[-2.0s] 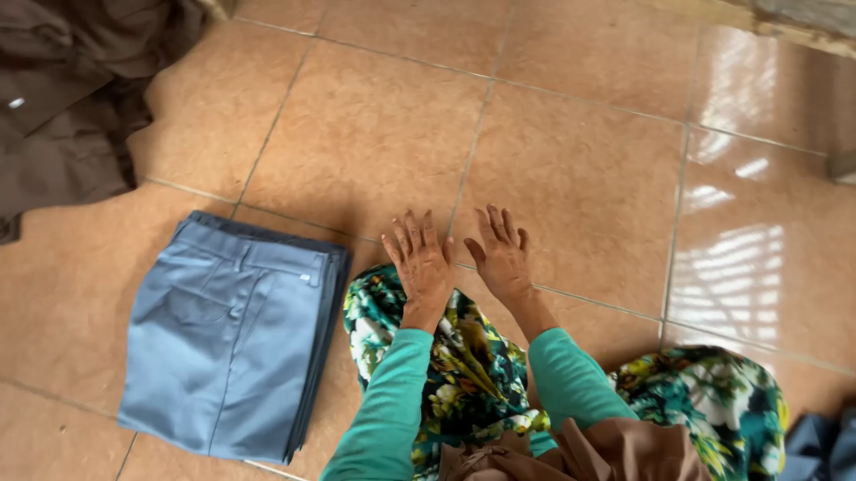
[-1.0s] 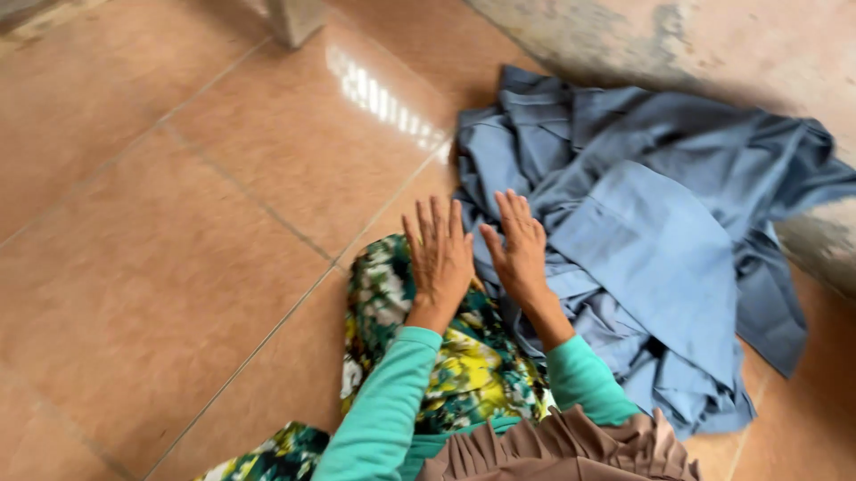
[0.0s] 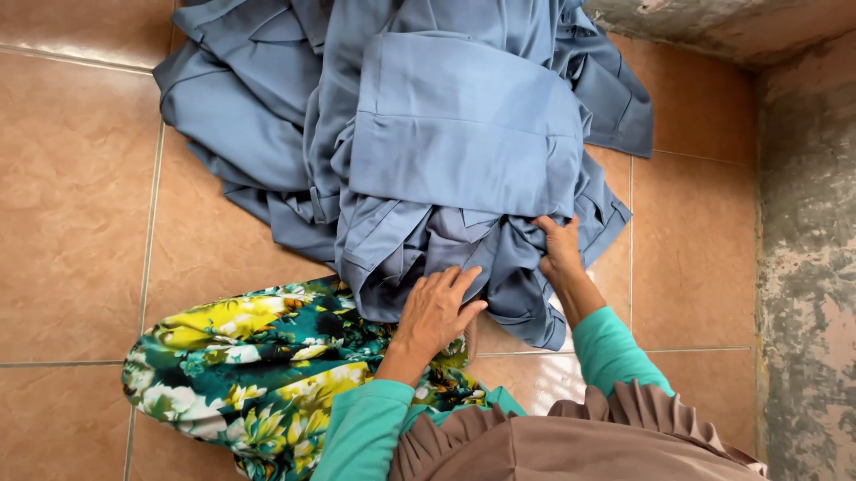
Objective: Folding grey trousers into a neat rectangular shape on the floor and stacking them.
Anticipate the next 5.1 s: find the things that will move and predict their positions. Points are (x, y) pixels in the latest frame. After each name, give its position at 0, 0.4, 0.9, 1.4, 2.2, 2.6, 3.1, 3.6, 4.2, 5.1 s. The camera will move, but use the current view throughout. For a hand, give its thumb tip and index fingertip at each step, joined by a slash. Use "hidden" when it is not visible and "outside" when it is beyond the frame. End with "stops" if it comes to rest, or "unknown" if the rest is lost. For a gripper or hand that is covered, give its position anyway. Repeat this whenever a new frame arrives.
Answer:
grey trousers: (455, 154) (450, 145) (338, 154) (315, 143) (220, 211) (162, 269) (184, 285) (124, 318) (40, 467) outside
left hand: (485, 305)/(477, 267) (438, 277)/(438, 281) (141, 271)/(134, 264) (260, 299)/(217, 262) (145, 479)/(125, 465) outside outside outside outside outside
right hand: (531, 219)/(561, 205) (456, 176)/(470, 164) (346, 190)/(315, 167) (366, 271)/(338, 268) (129, 341)/(138, 331) outside outside (144, 456)/(133, 462) outside outside

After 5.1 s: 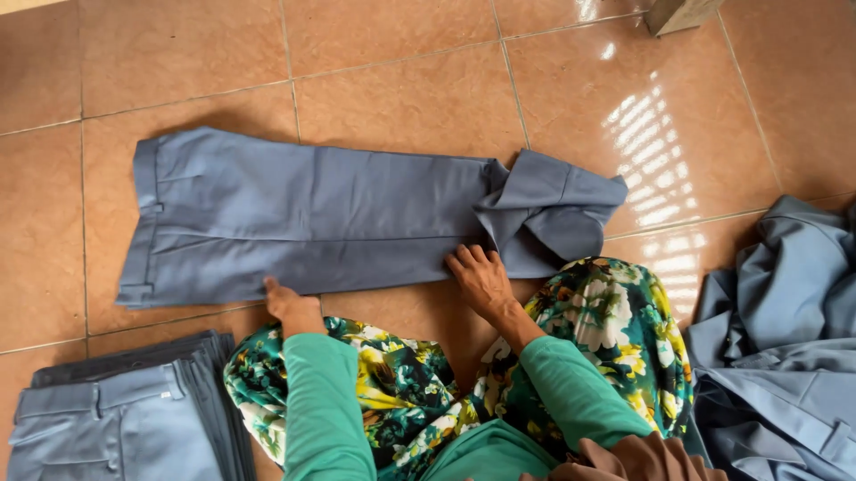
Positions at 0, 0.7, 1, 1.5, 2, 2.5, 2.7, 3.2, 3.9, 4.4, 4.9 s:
grey trousers: (374, 218) (360, 213) (327, 206) (316, 222) (315, 220) (299, 222) (297, 226) (303, 225) (306, 231) stops
left hand: (263, 280)/(285, 277) (345, 213)/(367, 210) (235, 222)/(263, 216) (247, 255)/(275, 256) (274, 256)/(294, 255) (266, 268)/(284, 273) (266, 265)/(283, 282) (280, 272)/(293, 290) stops
right hand: (461, 271)/(449, 258) (499, 233)/(492, 227) (508, 226)/(504, 222) (488, 237)/(506, 247) (409, 274)/(405, 269) (425, 246)/(421, 245) (452, 246)/(435, 227) (452, 243)/(474, 237) (504, 234)/(518, 206) (534, 227)/(522, 219) (533, 241)/(527, 217)

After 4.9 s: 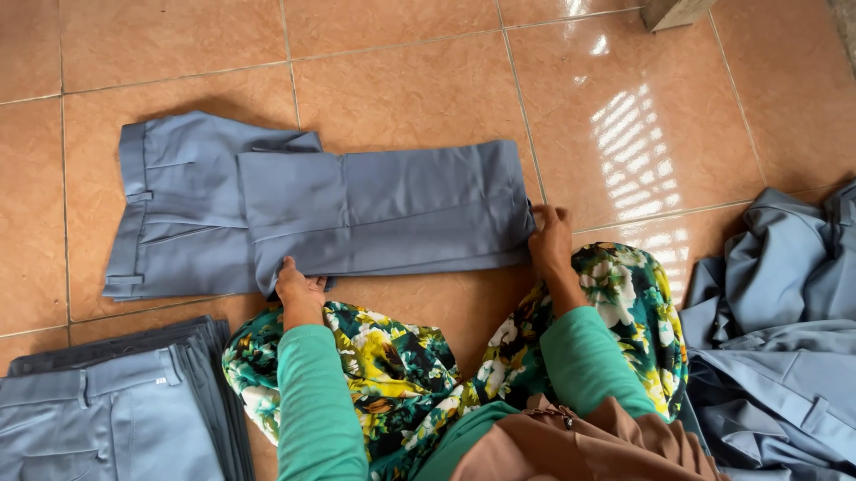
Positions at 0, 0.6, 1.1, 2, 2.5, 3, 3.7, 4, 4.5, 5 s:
grey trousers: (321, 210) (327, 211) (320, 209) (321, 207) (309, 218) (309, 218) (309, 218) (309, 218) (314, 218) (388, 196)
left hand: (282, 249)/(289, 270) (287, 247)/(289, 266) (282, 246)/(287, 267) (334, 241)/(273, 248) (439, 201)/(434, 175) (429, 199)/(426, 172) (419, 226)/(405, 200) (354, 236)/(339, 213) (362, 242)/(346, 223) (447, 217)/(433, 201)
right hand: (538, 233)/(534, 209) (434, 257)/(439, 247) (528, 228)/(542, 215) (512, 217)/(520, 197) (464, 197)/(473, 170) (432, 192)/(435, 165) (430, 217)/(437, 187) (470, 210)/(476, 183) (502, 225)/(525, 209) (600, 182)/(597, 164)

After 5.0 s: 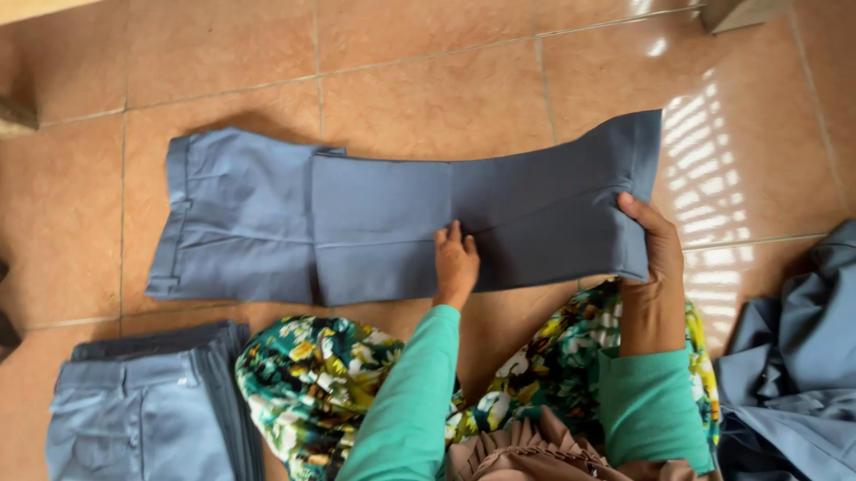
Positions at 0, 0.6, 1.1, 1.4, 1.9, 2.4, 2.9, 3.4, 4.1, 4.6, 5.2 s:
grey trousers: (408, 220) (448, 217) (387, 225) (382, 226) (368, 234) (368, 234) (368, 234) (374, 227) (458, 228) (471, 226) (450, 233)
left hand: (470, 240)/(457, 223) (557, 223)/(558, 208) (413, 240)/(395, 235) (392, 252)/(377, 243) (475, 255)/(470, 224) (443, 227)/(423, 202) (404, 213)/(380, 192) (407, 273)/(389, 247) (488, 271)/(475, 263) (441, 220)/(458, 223) (387, 249)/(374, 241)
right hand: (627, 207)/(626, 187) (613, 213)/(607, 199) (486, 222)/(486, 191) (531, 200)/(532, 179) (455, 243)/(457, 216) (487, 212)/(496, 183) (501, 191)/(514, 163) (543, 238)/(557, 215) (608, 239)/(592, 206) (522, 237)/(524, 201) (499, 246)/(500, 224)

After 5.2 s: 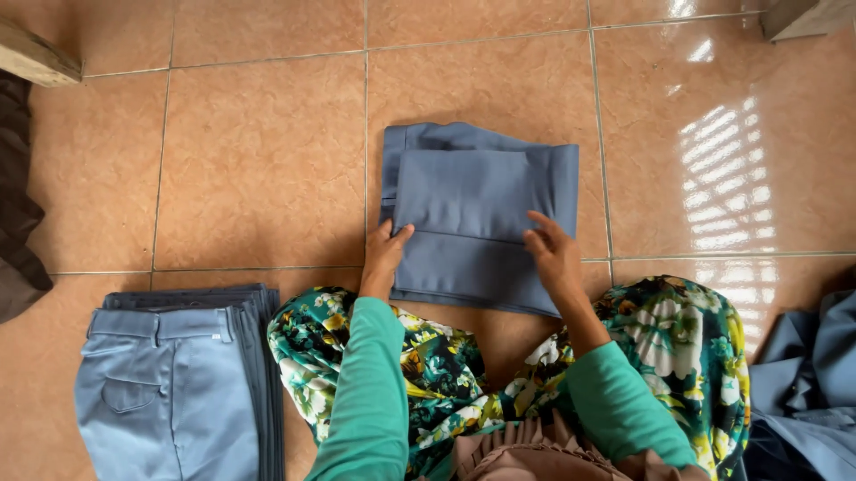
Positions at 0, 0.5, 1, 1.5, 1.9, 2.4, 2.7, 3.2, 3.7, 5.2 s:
grey trousers: (479, 218) (483, 223) (499, 196) (499, 196) (499, 196) (499, 196) (485, 209) (494, 233) (468, 259) (515, 216)
left hand: (414, 227)/(402, 217) (409, 260)/(388, 246) (468, 238)/(456, 209) (470, 233)/(456, 208) (464, 228)/(447, 204) (454, 226)/(436, 205) (422, 246)/(400, 228) (450, 262)/(413, 266) (425, 279)/(416, 274) (442, 273)/(421, 252)
right hand: (528, 236)/(531, 214) (544, 236)/(542, 216) (472, 238)/(482, 210) (489, 206)/(503, 174) (530, 161)/(556, 138) (533, 231)/(550, 202) (542, 230)/(557, 201) (525, 288)/(546, 234) (539, 310)/(514, 260) (587, 271)/(605, 249)

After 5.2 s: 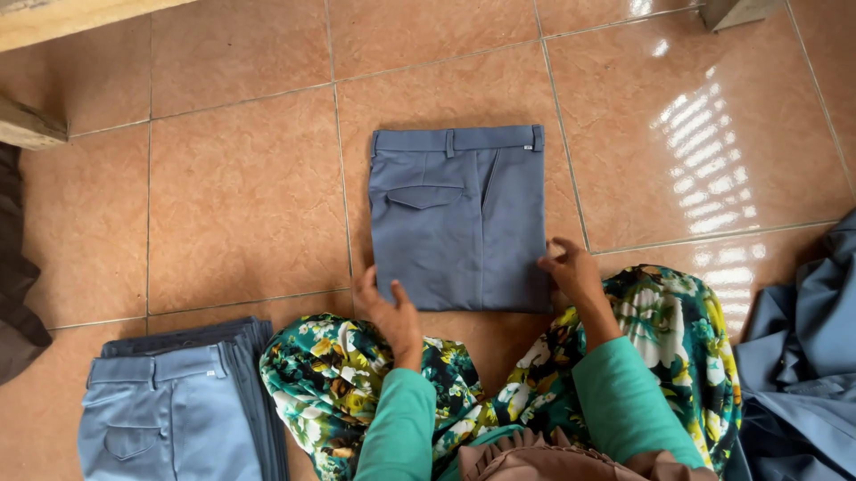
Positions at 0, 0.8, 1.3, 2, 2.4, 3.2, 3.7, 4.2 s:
grey trousers: (459, 218) (453, 217) (453, 217) (446, 245) (449, 253) (317, 272) outside outside
left hand: (396, 280)/(373, 263) (396, 215)/(378, 195) (488, 311)/(490, 326) (469, 306)/(456, 318) (464, 313)/(450, 321) (235, 356)/(229, 337) outside outside
right hand: (538, 262)/(554, 239) (484, 235)/(499, 204) (483, 237)/(498, 207) (498, 214)/(508, 193) (512, 205)/(555, 168) (376, 208)/(383, 183) (154, 426)/(159, 363) (160, 418)/(160, 362)

